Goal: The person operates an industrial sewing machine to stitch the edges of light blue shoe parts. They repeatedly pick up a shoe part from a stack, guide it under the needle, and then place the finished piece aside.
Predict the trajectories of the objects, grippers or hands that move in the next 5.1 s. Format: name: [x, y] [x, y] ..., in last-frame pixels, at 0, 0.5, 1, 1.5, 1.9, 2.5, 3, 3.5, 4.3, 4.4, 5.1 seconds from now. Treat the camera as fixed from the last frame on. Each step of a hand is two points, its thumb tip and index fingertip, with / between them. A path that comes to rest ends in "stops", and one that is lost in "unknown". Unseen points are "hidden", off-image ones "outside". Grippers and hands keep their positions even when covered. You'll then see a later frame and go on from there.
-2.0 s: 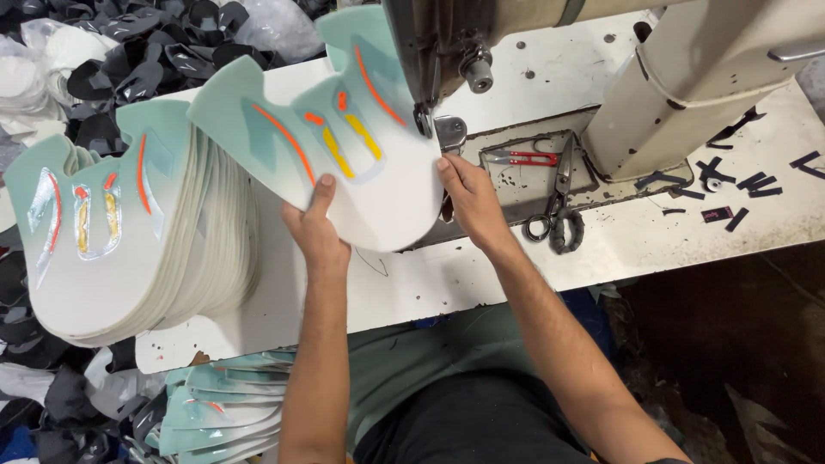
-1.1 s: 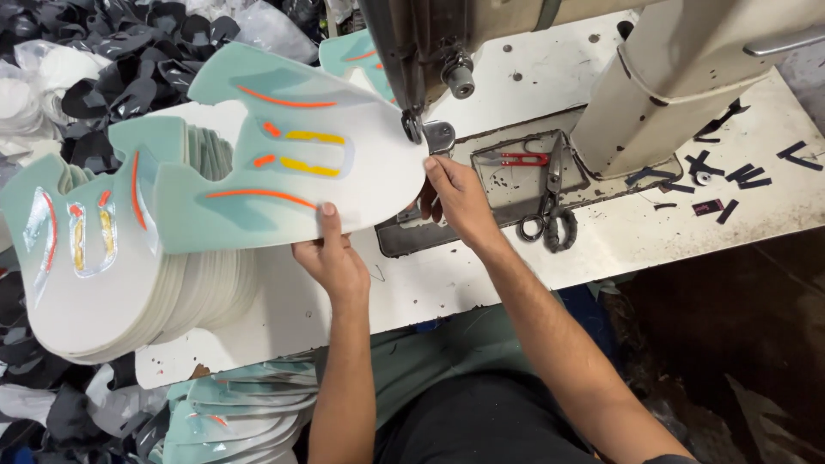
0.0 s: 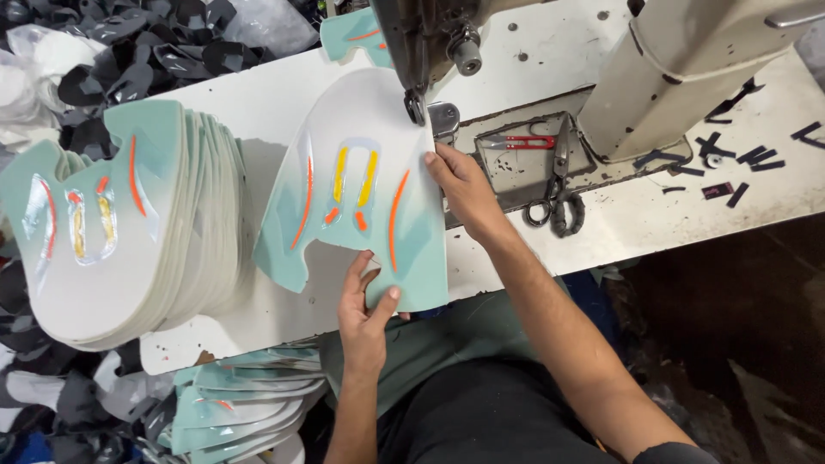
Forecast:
light blue and white shoe upper: [355, 187] [350, 158] [348, 125] [345, 88] [335, 80] [360, 100] [360, 100] [360, 100] [360, 100] [360, 100] [363, 89]
light blue and white shoe upper: [90, 226] [90, 226] [90, 226] [90, 226] [90, 226] [96, 228] [285, 270] [404, 289] [376, 242] [378, 247] [392, 241]
left hand: [398, 292]/[373, 253] [412, 240]/[373, 208] [393, 182]/[354, 157] [383, 124]/[350, 107] [370, 109]/[351, 94] [98, 257]/[58, 295] [254, 322]/[210, 308] [405, 355]/[395, 313] [373, 300]/[351, 270] [375, 303]/[352, 272] [392, 284]/[372, 272]
right hand: [427, 156]/[413, 154] [432, 151]/[419, 163] [428, 161]/[429, 177] [508, 120]/[493, 103] [687, 69]/[740, 48] [508, 259]/[493, 258] [433, 251]/[420, 236] [443, 164]/[429, 183] [722, 53]/[784, 2] [704, 72]/[746, 49] [431, 97]/[426, 79]

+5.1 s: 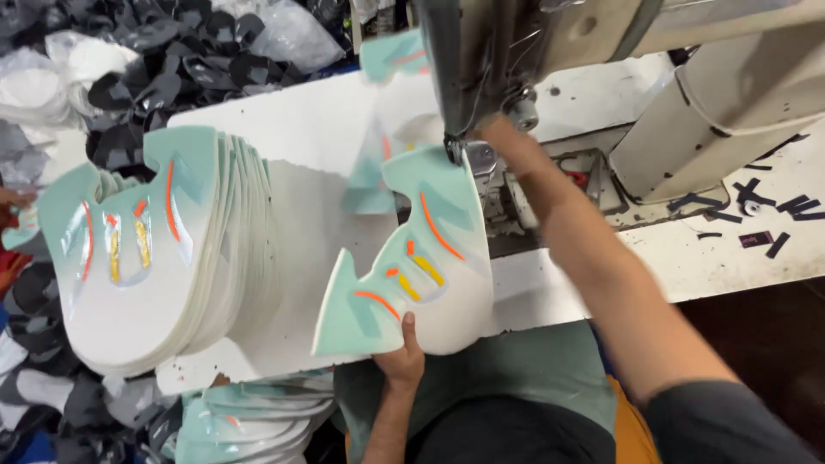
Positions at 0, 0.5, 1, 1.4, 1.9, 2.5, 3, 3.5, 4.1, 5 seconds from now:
light blue and white shoe upper: [400, 129] [385, 108] stops
light blue and white shoe upper: [415, 273] [413, 270] [394, 253] [383, 223] [372, 171] [349, 151] [333, 189] [384, 237] [383, 193] [372, 125]
left hand: [412, 315]/[392, 301] [415, 313]/[402, 303] [386, 302]/[386, 291] [370, 266]/[364, 246] [358, 216]/[348, 200] [357, 191]/[346, 176] [401, 227]/[401, 225] [355, 310]/[382, 270] [439, 271]/[399, 231] [417, 163]/[381, 139]
right hand: [457, 128]/[453, 110] [475, 164]/[471, 145] [473, 230]/[464, 236] [464, 192]/[451, 207] [460, 189]/[440, 203] [458, 184]/[447, 211] [460, 184]/[446, 210] [460, 185]/[445, 194] [464, 189]/[448, 195] [489, 178]/[480, 180]

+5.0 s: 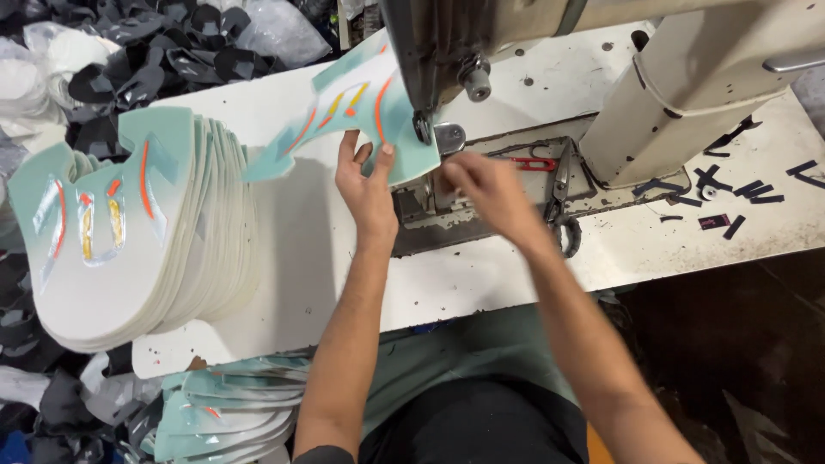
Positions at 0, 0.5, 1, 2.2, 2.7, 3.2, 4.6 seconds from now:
light blue and white shoe upper: [346, 106] [352, 105] [374, 124] stops
light blue and white shoe upper: [101, 224] [101, 224] [113, 212] [368, 289] [388, 293] [372, 266] [323, 199]
left hand: [391, 146]/[357, 123] [377, 138]/[358, 126] [101, 250]/[27, 274] [362, 358]/[347, 323] [391, 369]/[377, 327] [372, 332]/[355, 297] [286, 246]/[304, 251]
right hand: [461, 161]/[453, 163] [713, 111]/[746, 90] [534, 270]/[519, 265] [442, 213]/[426, 215] [436, 180]/[420, 202] [667, 87]/[663, 56] [704, 127]/[721, 97]

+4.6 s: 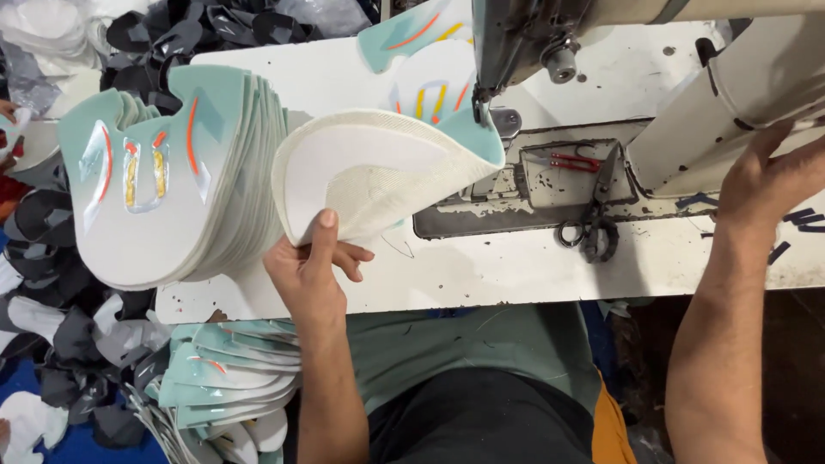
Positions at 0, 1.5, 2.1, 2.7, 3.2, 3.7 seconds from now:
light blue and white shoe upper: [428, 93] [427, 93] [404, 41] hidden hidden hidden
light blue and white shoe upper: [374, 168] [422, 238] [413, 240] [402, 207] [392, 133] [378, 103]
left hand: [326, 214]/[342, 221] [410, 280]/[407, 281] [407, 285]/[400, 289] [386, 257]/[380, 234] [374, 183]/[362, 162] [377, 155]/[358, 136]
right hand: [781, 132]/[810, 101] [480, 97]/[482, 75] [529, 160]/[508, 167] [490, 174]/[477, 189] [484, 156]/[466, 171] [482, 149]/[467, 174]

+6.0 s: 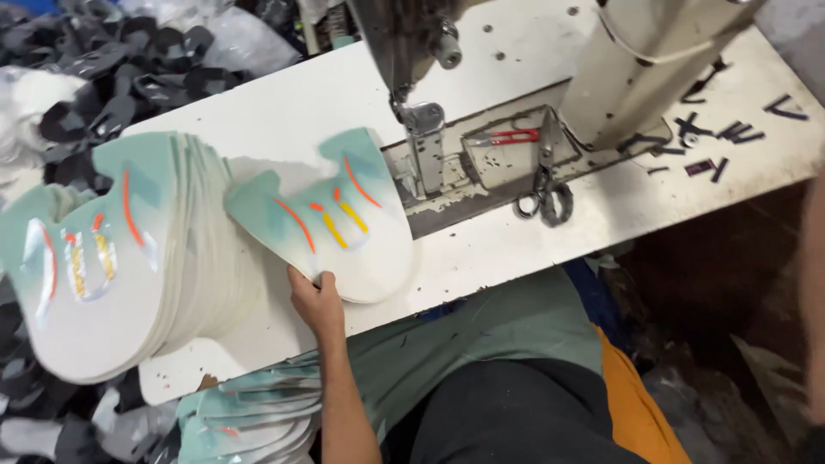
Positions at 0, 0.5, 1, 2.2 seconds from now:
left hand: [324, 276]/[303, 257] [322, 277]/[267, 261] [328, 278]/[274, 263] [328, 276]/[275, 259]

